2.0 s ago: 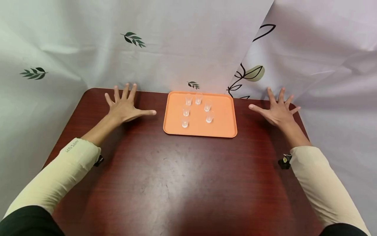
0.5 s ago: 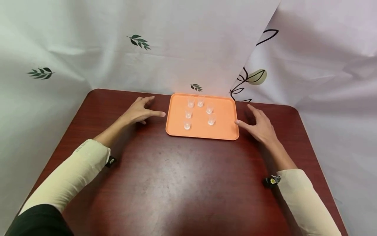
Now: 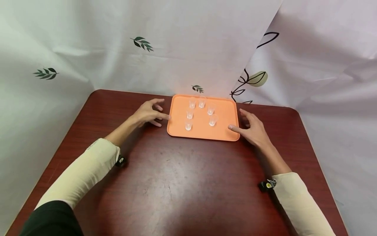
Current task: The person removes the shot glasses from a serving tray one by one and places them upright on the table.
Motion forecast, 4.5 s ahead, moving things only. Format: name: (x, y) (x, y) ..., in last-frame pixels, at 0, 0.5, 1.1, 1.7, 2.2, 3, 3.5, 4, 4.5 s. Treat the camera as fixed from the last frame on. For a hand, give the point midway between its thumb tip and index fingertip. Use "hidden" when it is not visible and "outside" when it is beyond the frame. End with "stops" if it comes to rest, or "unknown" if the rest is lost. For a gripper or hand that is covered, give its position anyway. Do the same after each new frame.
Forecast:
clear shot glass: (213, 121) (213, 121) (213, 121) (213, 121) (215, 120) (226, 115) (235, 112) (243, 108) (247, 108)
left hand: (164, 108) (171, 111) (172, 116) stops
right hand: (234, 117) (228, 117) (219, 118) (210, 120) (211, 119) (222, 114) (231, 109) (241, 104) (247, 104)

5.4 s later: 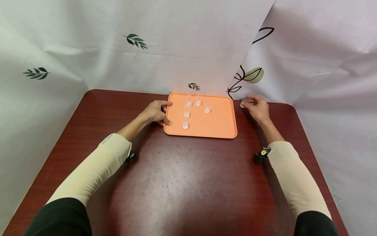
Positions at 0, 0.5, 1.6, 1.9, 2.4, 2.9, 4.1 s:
right hand: (243, 99) (245, 101) (247, 109) (240, 112) (228, 116) (210, 119) (182, 123)

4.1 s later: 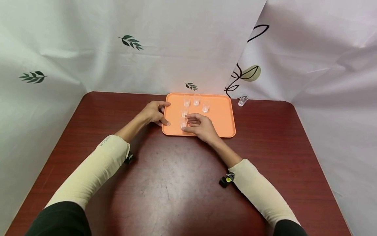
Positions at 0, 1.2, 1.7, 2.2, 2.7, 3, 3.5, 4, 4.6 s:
clear shot glass: (184, 123) (188, 122) (195, 122) (203, 122) (212, 121) (217, 120) (224, 118) (233, 114) (240, 112)
right hand: (180, 123) (182, 122) (189, 121) (198, 121) (207, 119) (213, 118) (221, 115) (231, 111) (239, 108)

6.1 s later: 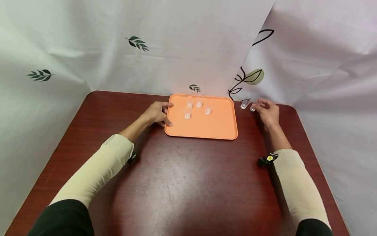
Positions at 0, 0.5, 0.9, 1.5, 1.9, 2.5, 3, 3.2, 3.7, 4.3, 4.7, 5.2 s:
right hand: (254, 102) (255, 101) (255, 103) (257, 108) (256, 112) (247, 113) (238, 108) (235, 107) (225, 106) (214, 107) (208, 107) (206, 106)

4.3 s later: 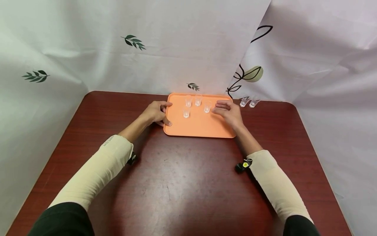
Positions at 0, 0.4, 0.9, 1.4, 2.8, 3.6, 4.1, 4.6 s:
clear shot glass: (207, 108) (207, 108) (208, 107) (209, 108) (225, 113) (231, 114) (238, 113) (249, 112)
right hand: (213, 106) (207, 105) (205, 104) (205, 105) (223, 109) (231, 109) (238, 108) (250, 108)

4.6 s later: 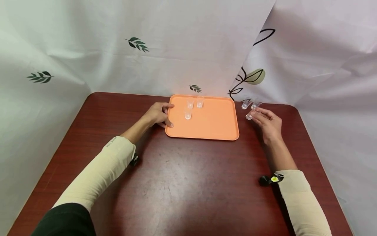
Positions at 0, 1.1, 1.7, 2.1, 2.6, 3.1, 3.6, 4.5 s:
clear shot glass: (251, 115) (264, 111) (266, 109) stops
right hand: (252, 110) (266, 107) (268, 104) (268, 103) (267, 103) (269, 106) (270, 109) (260, 116)

